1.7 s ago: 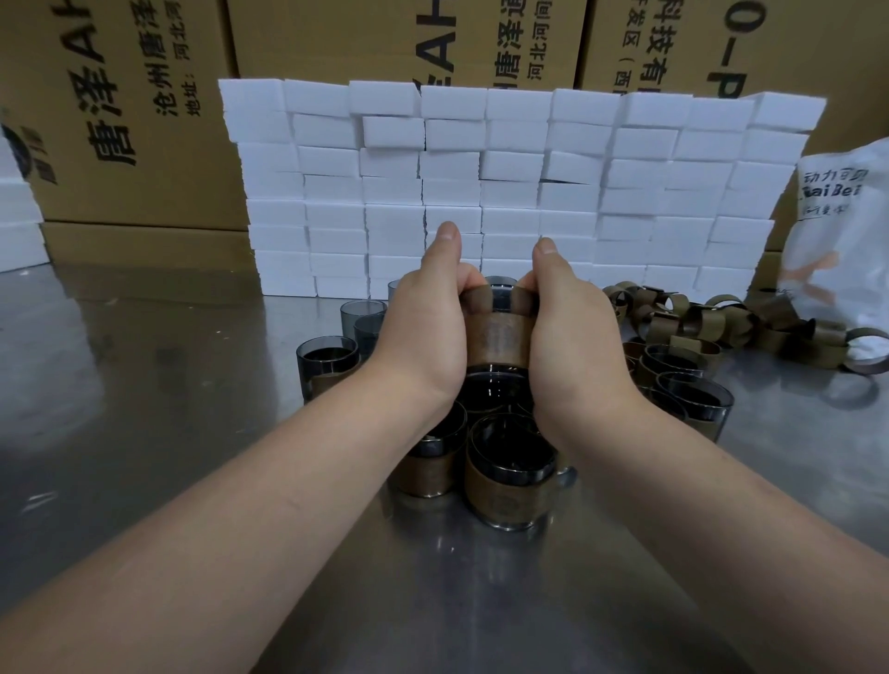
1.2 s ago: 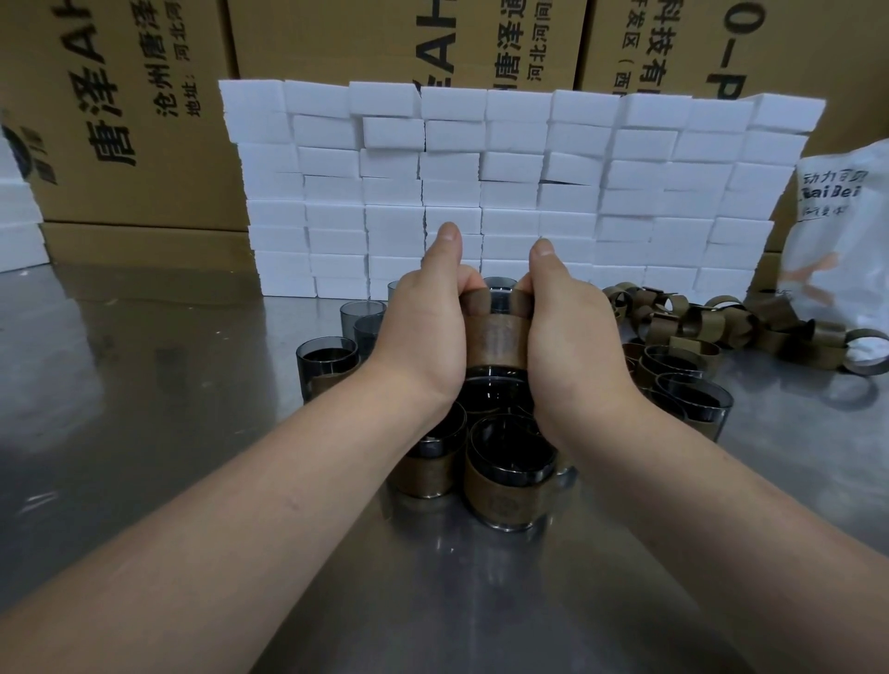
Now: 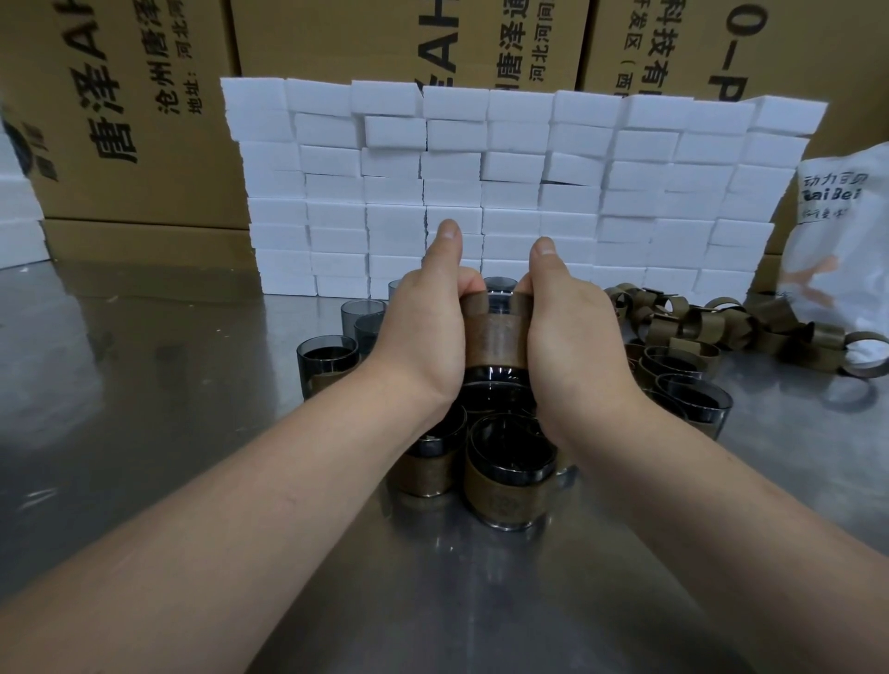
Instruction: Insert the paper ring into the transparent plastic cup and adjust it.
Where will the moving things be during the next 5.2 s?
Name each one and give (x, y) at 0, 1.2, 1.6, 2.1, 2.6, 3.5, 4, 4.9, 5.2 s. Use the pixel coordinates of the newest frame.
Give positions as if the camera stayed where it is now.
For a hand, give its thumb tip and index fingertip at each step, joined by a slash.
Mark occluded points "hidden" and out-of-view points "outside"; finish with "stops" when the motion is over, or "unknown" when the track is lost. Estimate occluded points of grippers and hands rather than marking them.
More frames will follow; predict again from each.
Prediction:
smoky transparent plastic cup: (496, 338) (490, 339) (491, 339) (491, 331) (503, 318) (405, 321) (407, 369) (416, 367) (416, 367)
brown paper ring: (496, 341) (490, 341) (491, 341) (491, 330) (503, 310) (416, 334) (417, 381) stops
left hand: (456, 219)/(470, 324) (449, 214)/(471, 320) (452, 215)/(471, 324) (462, 210)/(471, 317) (542, 261)/(522, 304) (406, 313)/(393, 351) (404, 334)/(391, 372) (397, 305)/(386, 321) (402, 308)/(378, 315)
right hand: (533, 236)/(525, 313) (532, 235)/(523, 310) (534, 234)/(506, 302) (538, 229)/(526, 304) (566, 211)/(519, 290) (521, 237)/(488, 255) (497, 250)/(465, 285) (468, 270)/(444, 307) (461, 276)/(440, 317)

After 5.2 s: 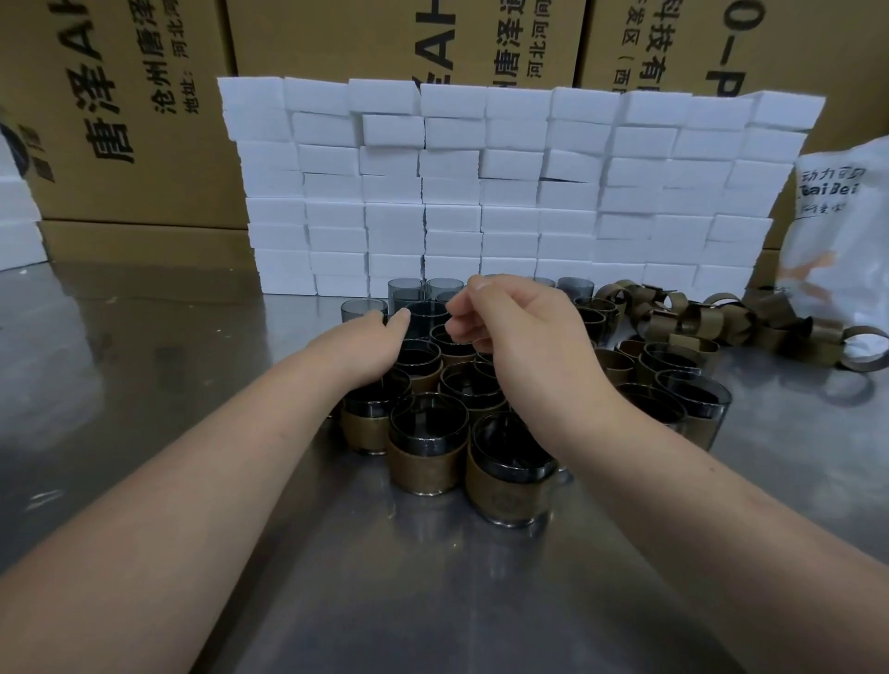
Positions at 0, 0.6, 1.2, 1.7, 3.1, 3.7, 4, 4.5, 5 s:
smoky transparent plastic cup: hidden hidden (391, 329) (450, 271) (492, 313) (491, 310) (488, 307) (495, 317) (484, 293)
brown paper ring: hidden hidden hidden hidden hidden (657, 329) (663, 267) (557, 267) (522, 291)
left hand: (402, 307)/(379, 315) (400, 315)/(385, 340) (394, 316)/(390, 313) (402, 213)/(422, 272) (507, 318)/(492, 332) (503, 317)/(491, 345) (499, 315)/(491, 337) (501, 310)/(487, 331) (482, 282)/(478, 325)
right hand: (462, 275)/(441, 316) (456, 292)/(438, 333) (454, 290)/(436, 332) (502, 265)/(497, 232) (628, 253)/(611, 261) (643, 325)/(659, 338) (651, 248)/(676, 251) (543, 251)/(588, 215) (529, 300)/(518, 239)

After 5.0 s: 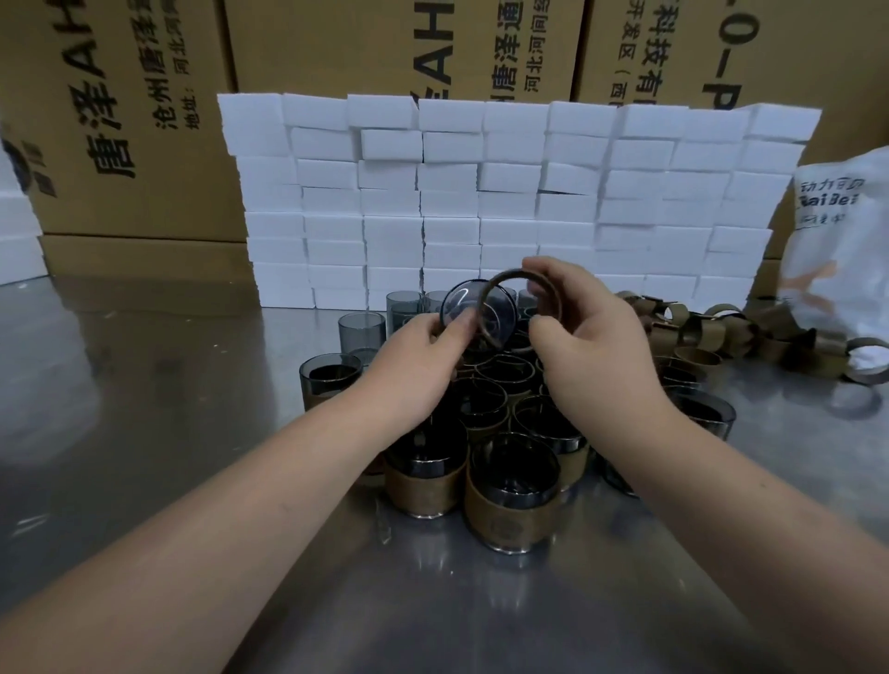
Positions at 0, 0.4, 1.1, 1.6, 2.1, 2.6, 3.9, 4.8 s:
smoky transparent plastic cup: (478, 317) (497, 297) (518, 296) (511, 291) (495, 287) (488, 285) (495, 273) (514, 334)
brown paper ring: (520, 308) (533, 338) (532, 329) (500, 293) (495, 284) (488, 283) (496, 268) (515, 330)
left hand: (479, 298)/(476, 341) (489, 293)/(498, 310) (542, 323)/(481, 247) (468, 282)/(477, 232) (450, 257)/(468, 233) (449, 249)/(467, 230) (460, 238)/(493, 273) (491, 262)/(508, 303)
right hand: (526, 317)/(515, 256) (536, 323)/(525, 253) (548, 321)/(543, 259) (479, 324)/(502, 269) (486, 313)/(512, 243) (498, 305)/(502, 243) (534, 243)/(490, 280) (532, 259)/(496, 299)

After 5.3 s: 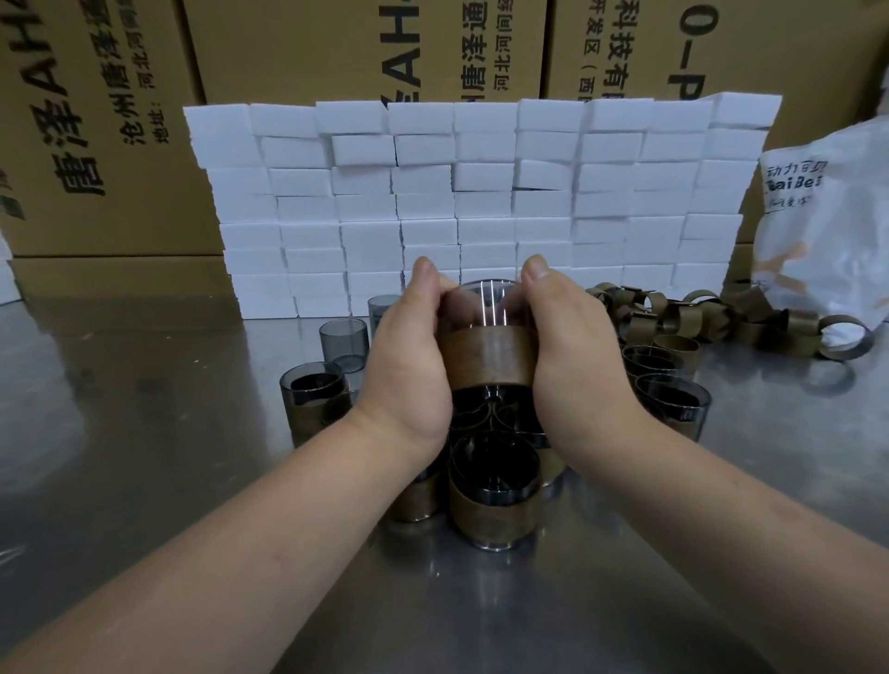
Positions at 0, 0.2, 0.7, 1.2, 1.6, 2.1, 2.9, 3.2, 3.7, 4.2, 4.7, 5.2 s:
smoky transparent plastic cup: (488, 338) (486, 339) (484, 354) (482, 360) (481, 363) (478, 367) (461, 334) (467, 330) (487, 332) (446, 324) (448, 371) (506, 325)
brown paper ring: (488, 356) (486, 360) (484, 369) (482, 369) (481, 369) (478, 370) (460, 328) (466, 323) (488, 323) (446, 316) (448, 375) (503, 330)
left hand: (434, 250)/(476, 321) (405, 243)/(469, 320) (417, 248)/(462, 340) (422, 246)/(453, 346) (419, 238)/(451, 350) (415, 233)/(448, 352) (370, 221)/(422, 322) (399, 220)/(442, 312) (499, 263)/(472, 306) (409, 251)/(421, 291) (380, 268)/(434, 330) (502, 399)/(476, 361)
right hand: (520, 262)/(489, 323) (517, 261)/(481, 328) (516, 273)/(508, 344) (517, 267)/(507, 340) (527, 264)/(521, 341) (528, 264)/(517, 347) (543, 253)/(481, 283) (538, 252)/(474, 284) (499, 263)/(472, 311) (469, 298)/(463, 254) (440, 341)/(435, 345) (519, 299)/(508, 306)

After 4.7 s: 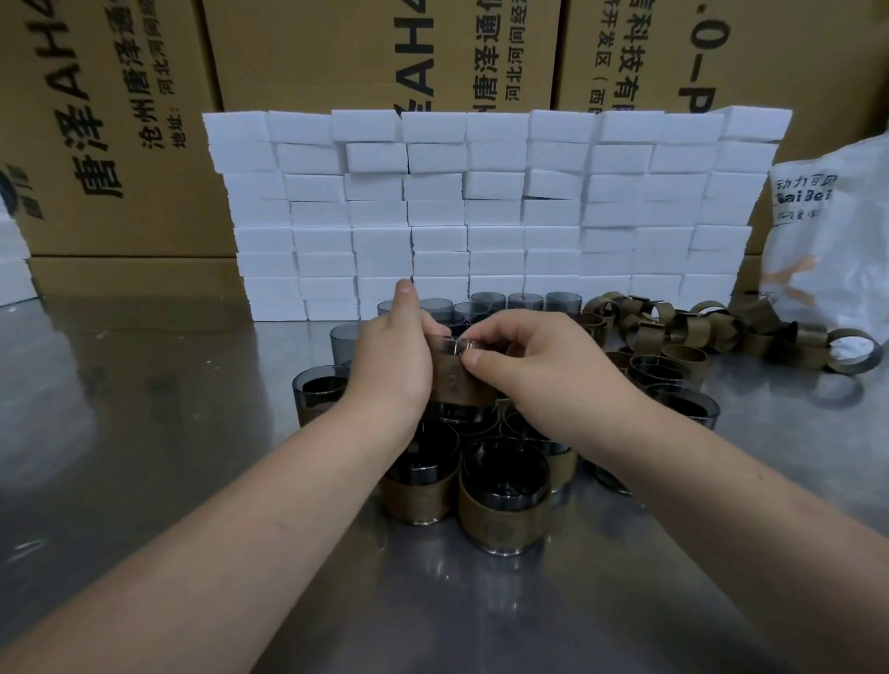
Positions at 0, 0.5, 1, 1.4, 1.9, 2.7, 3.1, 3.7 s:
smoky transparent plastic cup: (463, 378) (519, 333) (467, 327) (369, 333) (378, 369) stops
brown paper ring: (463, 382) (516, 339) (460, 337) (365, 343) (373, 380) stops
brown paper ring: (686, 361) (686, 361) (686, 361) (686, 361) (686, 361) (686, 361) (683, 364) (709, 286)
left hand: (395, 275)/(447, 337) (512, 406)/(485, 367) (519, 412)/(487, 371) (515, 410)/(489, 386) (494, 419)/(488, 389) (517, 409)/(487, 372) stops
right hand: (453, 348)/(450, 352) (531, 307)/(519, 315) (475, 316)/(469, 328) (384, 317)/(375, 323) (391, 351)/(399, 356) (693, 322)/(673, 303) (700, 385)/(685, 334) (701, 307)/(717, 295)

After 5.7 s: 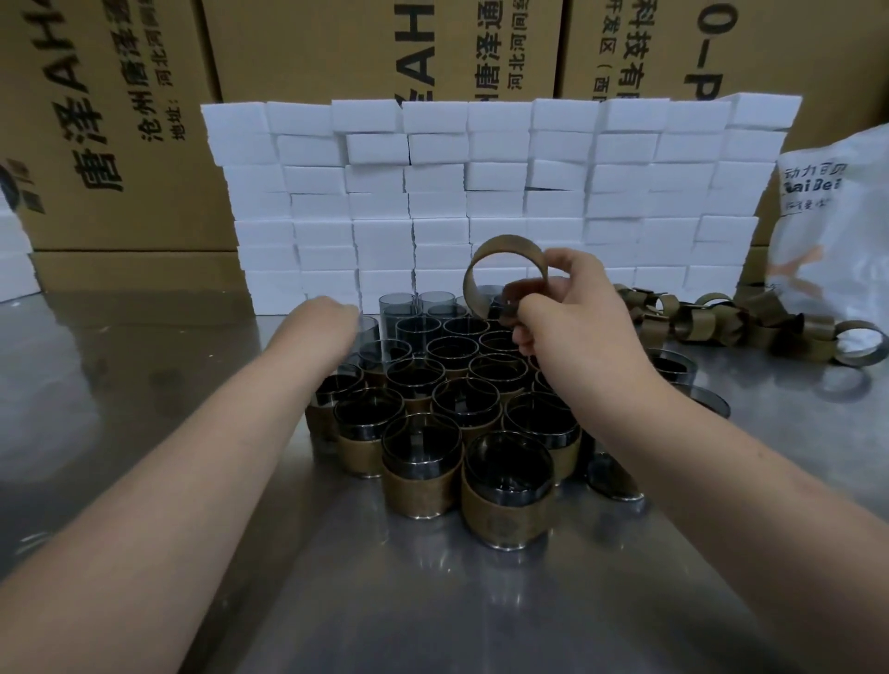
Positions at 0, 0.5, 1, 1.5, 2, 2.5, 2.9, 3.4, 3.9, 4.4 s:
smoky transparent plastic cup: (361, 341) (364, 340) (351, 283) (421, 303) (434, 288) (472, 281) (475, 287) (476, 290) (473, 295) (469, 298)
brown paper ring: (506, 278) (492, 279) (492, 285) (504, 310) (490, 287) (510, 279) (476, 288) (477, 289) (473, 292) (469, 294)
left hand: (335, 323)/(331, 335) (380, 314)/(386, 334) (364, 270)/(349, 276) (358, 278)/(392, 303) (384, 261)/(403, 275) (525, 303)/(456, 247) (440, 290)/(435, 231) (454, 272)/(473, 297) (436, 277)/(462, 307) (435, 274)/(473, 293)
right hand: (521, 296)/(529, 243) (499, 283)/(504, 252) (508, 268)/(498, 231) (504, 279)/(481, 241) (514, 258)/(475, 291) (531, 261)/(485, 270) (485, 300)/(457, 263) (487, 313)/(472, 261) (486, 316)/(490, 255) (486, 317)/(495, 250)

